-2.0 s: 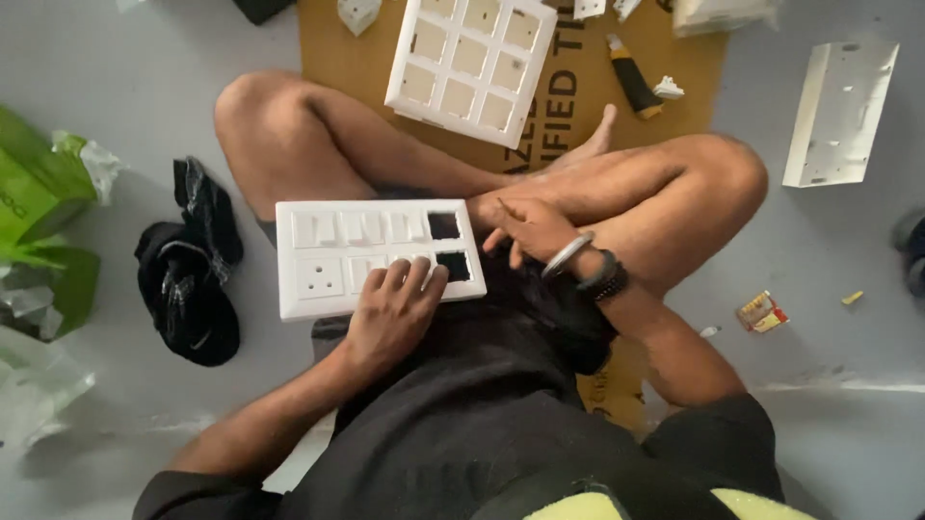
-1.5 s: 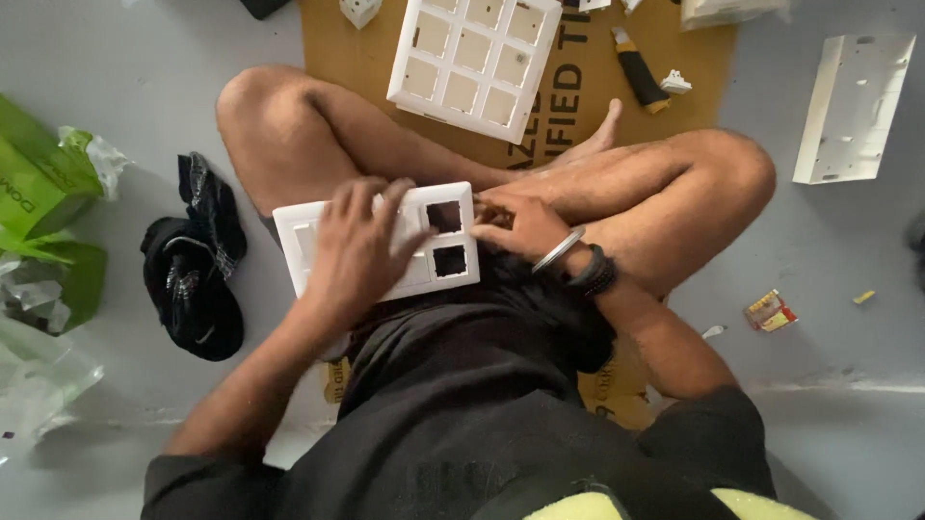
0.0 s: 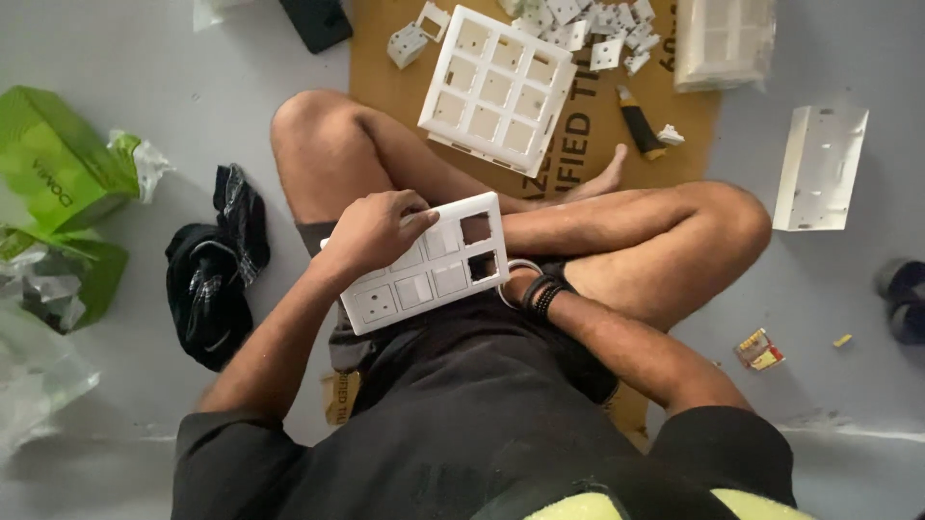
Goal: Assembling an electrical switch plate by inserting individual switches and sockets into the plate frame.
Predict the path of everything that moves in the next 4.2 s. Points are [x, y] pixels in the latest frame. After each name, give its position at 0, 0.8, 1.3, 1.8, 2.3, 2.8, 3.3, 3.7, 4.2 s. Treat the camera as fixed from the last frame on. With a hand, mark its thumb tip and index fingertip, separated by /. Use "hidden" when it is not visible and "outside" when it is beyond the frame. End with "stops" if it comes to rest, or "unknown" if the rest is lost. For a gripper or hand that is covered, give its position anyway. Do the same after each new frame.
white switch plate with switches: [419, 263] [446, 276] [470, 296] [485, 177] [479, 147] [472, 87] [492, 103] [483, 108] [480, 116]
left hand: [434, 216]/[423, 217] [459, 195]/[460, 220] [514, 281]/[502, 259] [477, 134]/[476, 128] [474, 78]/[471, 93] [340, 16]/[390, 21] [422, 88]/[414, 48] [426, 82]/[377, 15] [448, 95]/[397, 35]
right hand: [498, 276]/[496, 274] [555, 223]/[548, 228] [572, 104]/[597, 98] [585, 110]/[572, 109] [558, 128]/[549, 121] [593, 83]/[565, 87] [606, 82]/[588, 108] [586, 91]/[569, 113] [578, 92]/[561, 111]

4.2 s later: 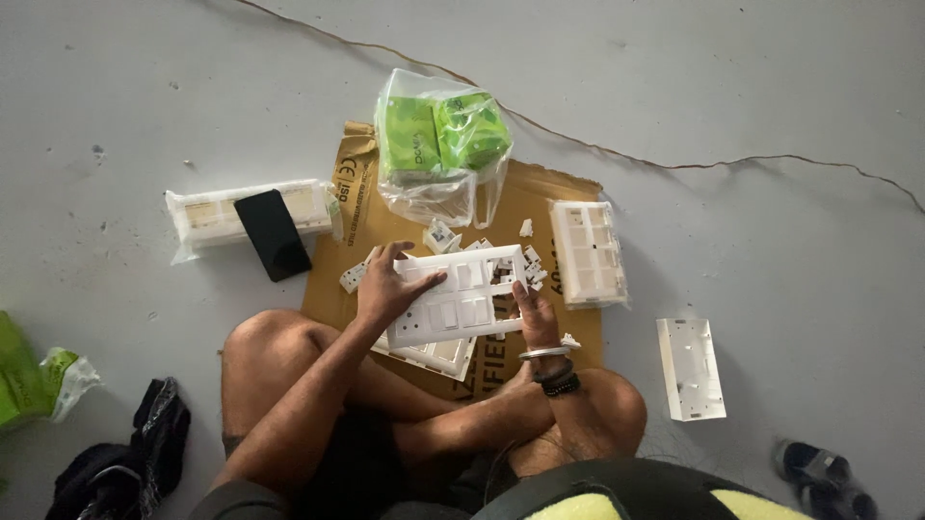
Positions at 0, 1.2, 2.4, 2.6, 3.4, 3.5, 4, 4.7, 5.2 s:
white switch plate with switches: [457, 296] [444, 309] [432, 318] [430, 337] [412, 411] [415, 410] [417, 411] [437, 408] [440, 415]
left hand: [441, 278]/[410, 247] [456, 290]/[418, 273] [441, 333]/[430, 269] [455, 332]/[434, 286] [448, 375]/[437, 367] [448, 370]/[436, 365] [444, 357]/[435, 361] [416, 408]/[438, 366] [426, 403]/[433, 365]
right hand: [517, 286]/[508, 299] [504, 287]/[495, 301] [488, 287]/[486, 305] [495, 306]/[488, 322] [506, 399]/[505, 373] [507, 402]/[506, 377] [506, 403]/[511, 381] [518, 370]/[512, 357] [515, 377]/[508, 364]

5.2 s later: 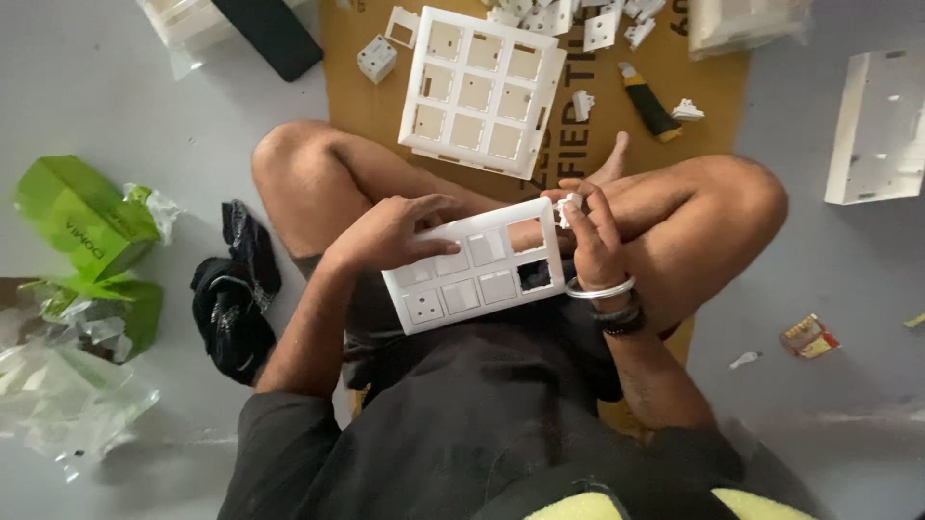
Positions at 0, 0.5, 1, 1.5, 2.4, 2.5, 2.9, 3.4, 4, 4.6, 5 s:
white switch plate with switches: [474, 266] [478, 268] [465, 267] [459, 266] [449, 268] [449, 269] [449, 270] [448, 269] stops
small white switch module: [568, 209] [565, 213] [559, 212] [569, 201] [515, 241] [507, 238] [501, 229] [517, 243] [495, 233] [503, 243] [507, 239]
left hand: [454, 256]/[461, 205] [489, 244]/[478, 207] [521, 223]/[504, 175] [498, 203]/[502, 196] [494, 211]/[505, 202] [494, 211]/[506, 202] [491, 212]/[505, 205] [486, 214]/[503, 205] [485, 213]/[500, 205] [489, 214]/[503, 208] [495, 248]/[503, 215]
right hand: [568, 206]/[561, 186] [565, 209]/[558, 190] [563, 207]/[554, 188] [568, 203]/[574, 183] [518, 243]/[522, 227] [501, 240]/[507, 225] [493, 238]/[505, 222] [527, 239]/[524, 226] [493, 235]/[503, 222] [502, 268]/[506, 229] [497, 275]/[506, 233]

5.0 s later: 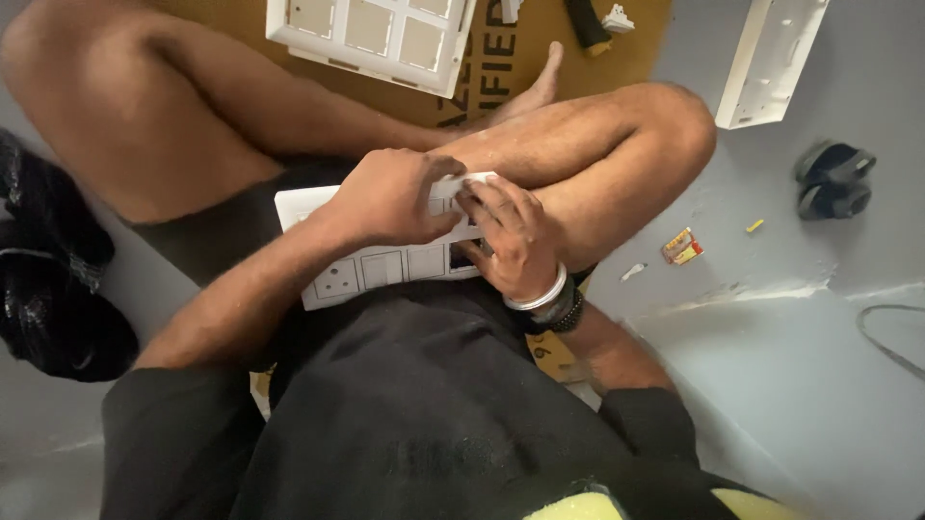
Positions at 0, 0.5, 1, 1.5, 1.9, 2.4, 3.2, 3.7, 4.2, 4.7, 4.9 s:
white switch plate with switches: [389, 240] [396, 239] [398, 238] [401, 239] [397, 241] [396, 236] [398, 240] [372, 234] [364, 245] [384, 245] [384, 244]
small white switch module: [462, 202] [470, 232] [467, 230] [469, 223] [465, 221] [464, 221] hidden hidden hidden hidden hidden
small white switch module: [510, 9] [510, 9] [510, 9] [510, 9] [510, 9] [510, 9] [510, 9] [512, 46] [514, 100] [497, 208] [482, 207]
left hand: [452, 215]/[457, 173] [480, 243]/[478, 197] [467, 235]/[470, 194] [454, 218]/[464, 180] [456, 214]/[459, 178] [457, 211]/[456, 175] [460, 227]/[459, 177] [419, 217]/[408, 160] [407, 219]/[395, 167] [457, 199]/[452, 185] [452, 194]/[448, 180]
right hand: [453, 244]/[462, 196] [481, 239]/[482, 223] [472, 234]/[481, 194] [483, 219]/[475, 186] [481, 213]/[476, 187] [469, 216]/[475, 176] [470, 226]/[474, 170] outside [531, 101]/[521, 65] [511, 211]/[502, 188] [488, 215]/[490, 190]

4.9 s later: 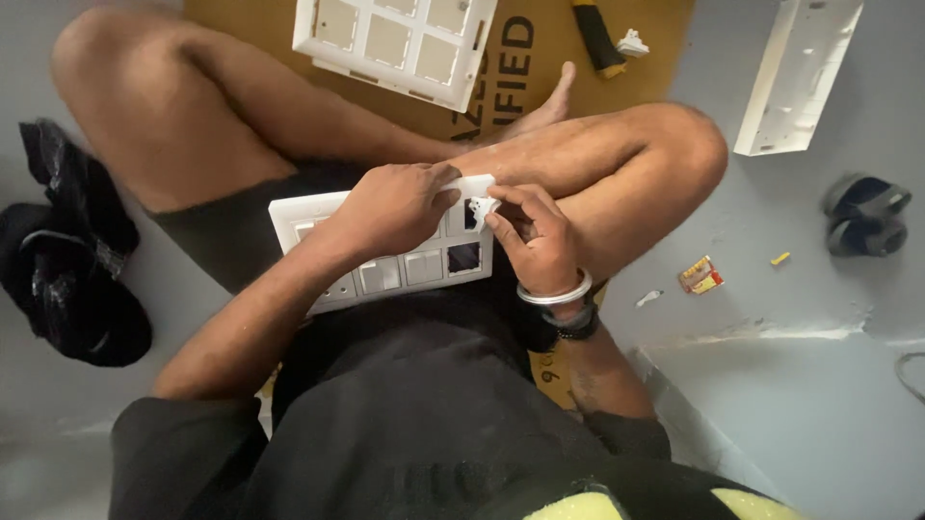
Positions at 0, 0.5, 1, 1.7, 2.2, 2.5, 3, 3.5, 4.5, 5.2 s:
small white switch module: [483, 209] [473, 206] [471, 209] [471, 210] [480, 227] [476, 229] [477, 217] stops
left hand: [453, 196]/[450, 183] [451, 190]/[451, 175] [451, 191]/[450, 180] [457, 199]/[456, 179] [475, 234]/[467, 195] [475, 229]/[469, 195] [463, 209]/[458, 174] [462, 229]/[461, 179] [454, 230]/[451, 175] [451, 232]/[450, 178]
right hand: [487, 217]/[490, 193] [471, 216]/[475, 191] [461, 235]/[467, 196] [475, 229]/[472, 200] [485, 232]/[498, 191] [479, 230]/[492, 199] [493, 209]/[483, 175] [480, 209]/[484, 185] [462, 234]/[475, 176] [470, 229]/[468, 176]

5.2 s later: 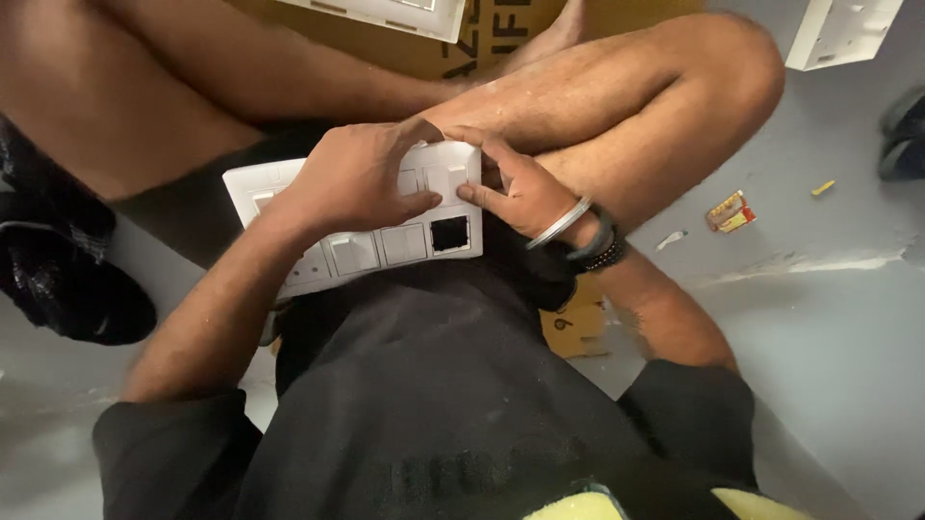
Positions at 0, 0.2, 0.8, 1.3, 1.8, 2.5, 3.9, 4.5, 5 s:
white switch plate with switches: [360, 217] [363, 216] [373, 212] [372, 213] [370, 209] [371, 211] [373, 185] stops
left hand: [434, 202]/[429, 138] [432, 201]/[432, 136] [437, 190]/[424, 133] [435, 172]/[419, 126] [432, 167]/[420, 121] [425, 162]/[414, 119] [424, 123]/[417, 92] [420, 119]/[411, 90] [421, 118]/[408, 86]
right hand: [456, 197]/[451, 133] [456, 197]/[455, 139] outside outside outside outside [466, 214]/[491, 183] [458, 214]/[487, 188] [459, 211]/[483, 184]

